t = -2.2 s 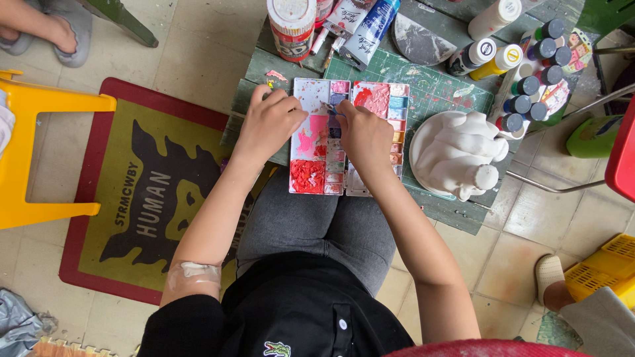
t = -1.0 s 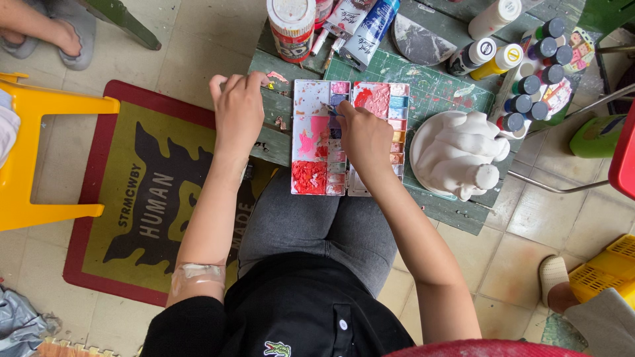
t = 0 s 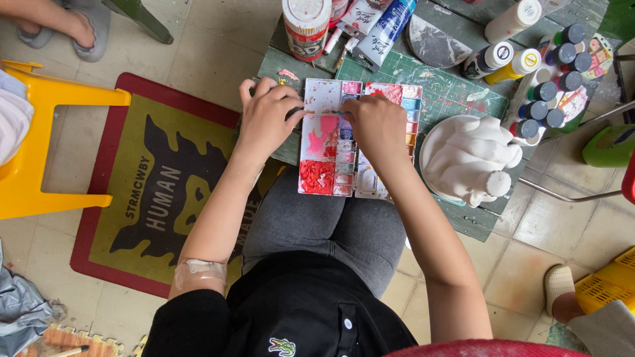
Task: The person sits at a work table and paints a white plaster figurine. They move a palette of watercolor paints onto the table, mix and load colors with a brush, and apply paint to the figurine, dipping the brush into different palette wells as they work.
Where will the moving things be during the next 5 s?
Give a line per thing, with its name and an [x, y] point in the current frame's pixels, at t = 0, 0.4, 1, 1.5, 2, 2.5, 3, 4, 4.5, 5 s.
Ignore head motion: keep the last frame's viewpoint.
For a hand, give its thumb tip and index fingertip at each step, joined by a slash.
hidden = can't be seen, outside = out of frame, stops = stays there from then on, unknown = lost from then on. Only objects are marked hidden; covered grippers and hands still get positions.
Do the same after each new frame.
thin blue-handled tool: [335, 112] [318, 109] [330, 111] [334, 111] [329, 111] [336, 113] [341, 99] [373, 107] [386, 135] [373, 133]
left hand: [306, 112]/[302, 105] [306, 113]/[304, 112] [308, 112]/[305, 110] [307, 115]/[302, 109] [306, 122]/[308, 108] [308, 121]/[307, 118] [276, 80]/[272, 86] [270, 78]/[281, 64] [311, 117]/[319, 101] [307, 115]/[311, 101]
right hand: [346, 116]/[346, 110] [334, 110]/[328, 107] [341, 114]/[338, 109] [339, 111]/[336, 106] [332, 117]/[326, 112] [336, 117]/[332, 109] [342, 104]/[339, 96] [370, 112]/[371, 104] [384, 136]/[386, 127] [371, 137]/[373, 128]

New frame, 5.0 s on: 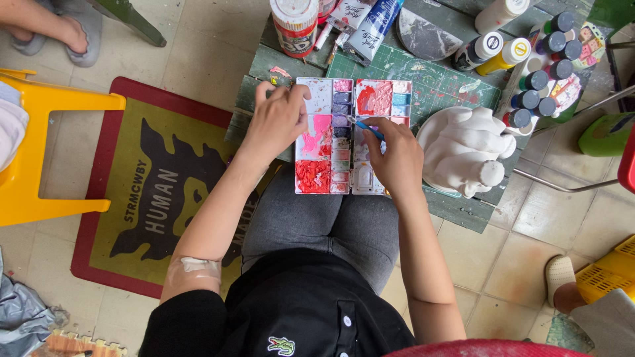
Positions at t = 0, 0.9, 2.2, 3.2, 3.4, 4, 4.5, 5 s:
thin blue-handled tool: [367, 128] [369, 132] [338, 83] [411, 104] [412, 129] [342, 93] [369, 96] [355, 111]
left hand: [302, 113]/[305, 98] [302, 114]/[298, 117] [314, 114]/[319, 108] [310, 102]/[304, 103] [309, 89]/[306, 79] [319, 81]/[321, 78] [329, 77]/[325, 63] [328, 74]/[320, 75]
right hand: [366, 132]/[367, 123] [366, 136]/[366, 126] [335, 95]/[339, 96] [409, 103]/[395, 107] [407, 126]/[393, 126] [340, 90]/[345, 93] [371, 96]/[371, 95] [355, 112]/[356, 110]

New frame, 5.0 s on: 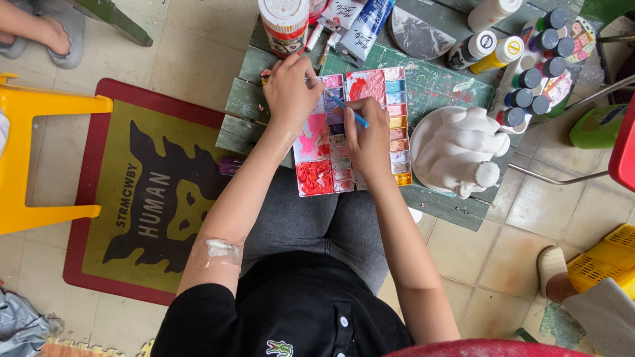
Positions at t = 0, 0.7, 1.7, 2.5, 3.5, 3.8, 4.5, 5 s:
thin blue-handled tool: [348, 110] [340, 112] [330, 101] [326, 112] [334, 124] [350, 113] [338, 117] [336, 115]
left hand: [321, 73]/[312, 74] [271, 67]/[278, 60] [303, 83]/[304, 72] [305, 83]/[301, 75] [303, 109]/[305, 104] [277, 91]/[267, 92] [298, 99]/[304, 73] [290, 99]/[285, 85]
right hand: [349, 111]/[349, 109] [339, 112]/[343, 112] [328, 104]/[332, 104] [325, 117]/[330, 113] [338, 127]/[338, 122] [355, 117]/[355, 115] [338, 121]/[343, 114] [338, 121]/[342, 115]

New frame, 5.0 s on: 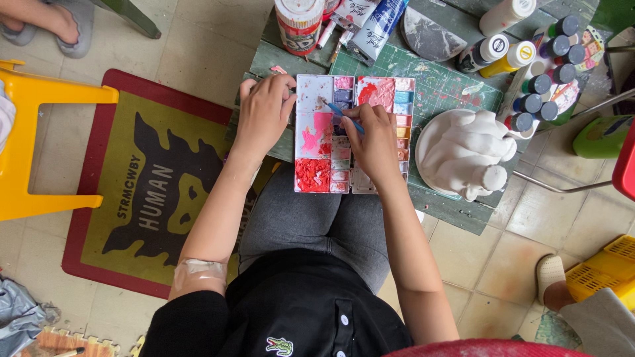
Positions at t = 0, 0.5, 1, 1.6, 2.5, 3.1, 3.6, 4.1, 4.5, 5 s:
thin blue-handled tool: [342, 115] [341, 115] [342, 117] [403, 102] [369, 121] [373, 119] [368, 108] [371, 103] [392, 102] [363, 116]
left hand: [297, 97]/[293, 83] [303, 93]/[303, 93] [299, 67]/[301, 66] [313, 114]/[324, 110] [327, 112]/[333, 101] [330, 110]/[333, 104] [330, 108]/[332, 103] [329, 107]/[331, 96] [339, 105]/[333, 95] [329, 96]/[332, 92]
right hand: [344, 121]/[349, 115] [343, 121]/[348, 115] [342, 121]/[347, 115] [390, 115]/[390, 105] [368, 121]/[370, 118] [370, 114]/[372, 122] [368, 103]/[368, 111] [373, 98]/[370, 105] [391, 95]/[389, 101] [362, 114]/[365, 120]

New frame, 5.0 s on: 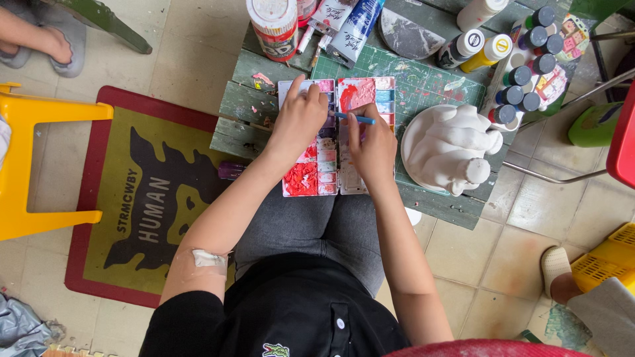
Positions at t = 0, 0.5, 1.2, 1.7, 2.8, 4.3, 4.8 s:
thin blue-handled tool: [351, 117] [350, 119] [353, 120] [352, 121] [334, 97] [323, 98] [358, 88]
left hand: [317, 100]/[320, 95] [314, 96]/[317, 92] [319, 106]/[312, 102] [314, 108]/[313, 105] [315, 105]/[315, 101] [312, 114]/[316, 102] [321, 111]/[324, 100]
right hand: [349, 115]/[354, 120] [345, 116]/[351, 119] [345, 117]/[350, 119] [344, 118]/[349, 122] [335, 108]/[333, 101] [330, 123]/[332, 118] [343, 105]/[359, 102]

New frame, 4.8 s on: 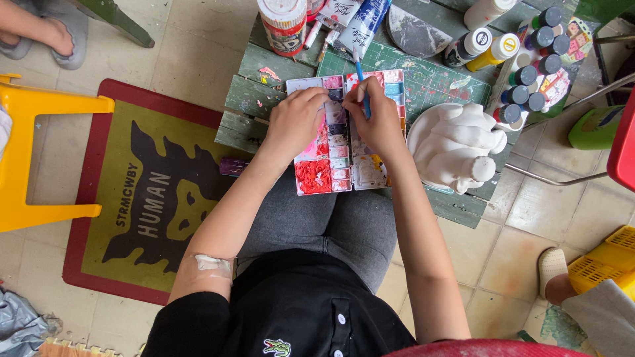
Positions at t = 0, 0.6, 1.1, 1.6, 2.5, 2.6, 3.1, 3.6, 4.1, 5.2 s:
thin blue-handled tool: [362, 85] [366, 83] [367, 91] [363, 95] [358, 97] [359, 94] [340, 67] [341, 65] [382, 103] [357, 144]
purple dried paint scrap: [335, 95] hidden hidden hidden [324, 76] [314, 81] [277, 85] [270, 82] stops
left hand: [325, 108]/[328, 97] [332, 117]/[329, 119] [337, 103]/[334, 98] [332, 110]/[341, 105] [320, 72]/[322, 64] [312, 79]/[315, 68] [286, 102]/[291, 89] [325, 106]/[329, 96] [334, 104]/[339, 93] [335, 102]/[332, 104]
right hand: [347, 103]/[363, 99] [349, 104]/[364, 97] [356, 113]/[367, 110] [352, 115]/[359, 108] [348, 120]/[355, 112] [348, 118]/[355, 111] [341, 99]/[340, 95] [344, 99]/[341, 93] [371, 97]/[366, 93] [357, 129]/[347, 126]

